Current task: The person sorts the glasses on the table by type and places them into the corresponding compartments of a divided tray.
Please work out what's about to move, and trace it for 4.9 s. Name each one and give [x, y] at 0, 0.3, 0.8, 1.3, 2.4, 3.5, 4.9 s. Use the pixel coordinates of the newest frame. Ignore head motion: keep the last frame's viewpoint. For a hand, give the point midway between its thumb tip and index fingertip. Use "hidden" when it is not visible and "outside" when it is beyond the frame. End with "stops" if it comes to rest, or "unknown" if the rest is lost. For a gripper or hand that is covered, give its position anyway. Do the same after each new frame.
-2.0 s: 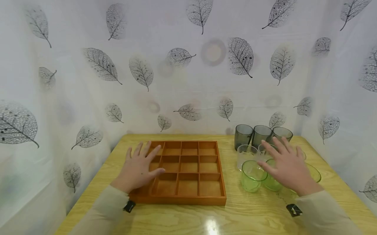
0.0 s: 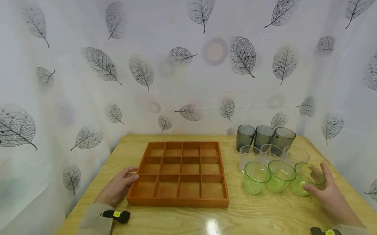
green glass: [307, 180] [307, 180] [307, 179] [307, 179] [317, 169] [212, 140] [174, 144]
right hand: [316, 172] [313, 173] [311, 173] [306, 174] [316, 163] [211, 136] [175, 142]

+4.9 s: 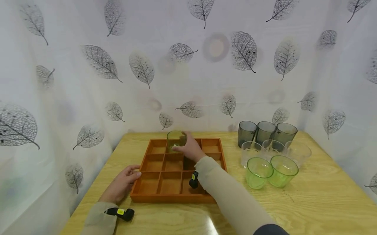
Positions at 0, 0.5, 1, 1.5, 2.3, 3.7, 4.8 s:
right hand: [176, 139] [176, 141] [179, 136] [194, 131] [244, 140] [288, 164] [285, 165]

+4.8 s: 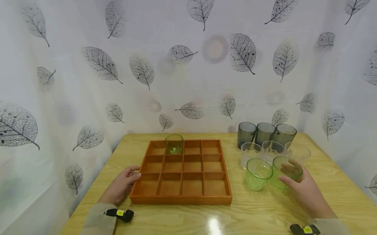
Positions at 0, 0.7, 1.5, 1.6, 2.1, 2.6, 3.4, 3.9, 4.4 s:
green glass: [286, 173] [290, 164] [251, 152] [248, 151] [233, 143] [215, 136] [200, 136] [196, 140] [194, 143]
right hand: [285, 166] [288, 159] [249, 146] [247, 145] [232, 137] [215, 130] [200, 131] [196, 134] [194, 140]

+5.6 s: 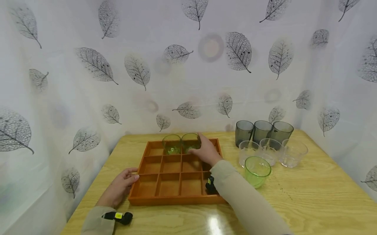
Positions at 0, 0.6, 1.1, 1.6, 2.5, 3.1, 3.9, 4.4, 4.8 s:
right hand: [193, 141] [197, 136] [206, 134] [223, 134] [248, 140] [260, 150] [260, 162] [258, 165] [257, 164]

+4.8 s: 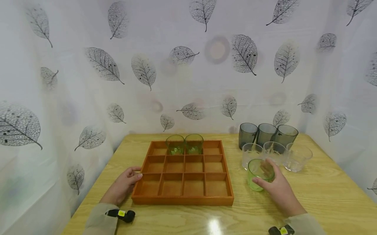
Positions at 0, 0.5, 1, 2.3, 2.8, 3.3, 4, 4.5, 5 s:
green glass: [259, 175] [259, 175] [257, 173] [233, 145] [223, 138] [217, 137] [215, 142] stops
right hand: [261, 167] [259, 169] [255, 166] [232, 138] [222, 131] [217, 129] [215, 136] [215, 139] [213, 140]

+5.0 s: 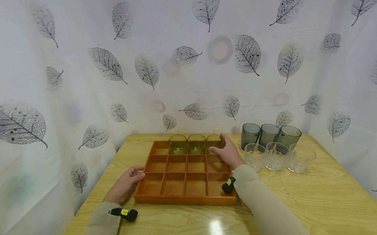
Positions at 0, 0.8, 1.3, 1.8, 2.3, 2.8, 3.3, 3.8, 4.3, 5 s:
right hand: [216, 140] [221, 133] [229, 131] [243, 131] [260, 131] [292, 133] [309, 143] [305, 147] [304, 151] [310, 150]

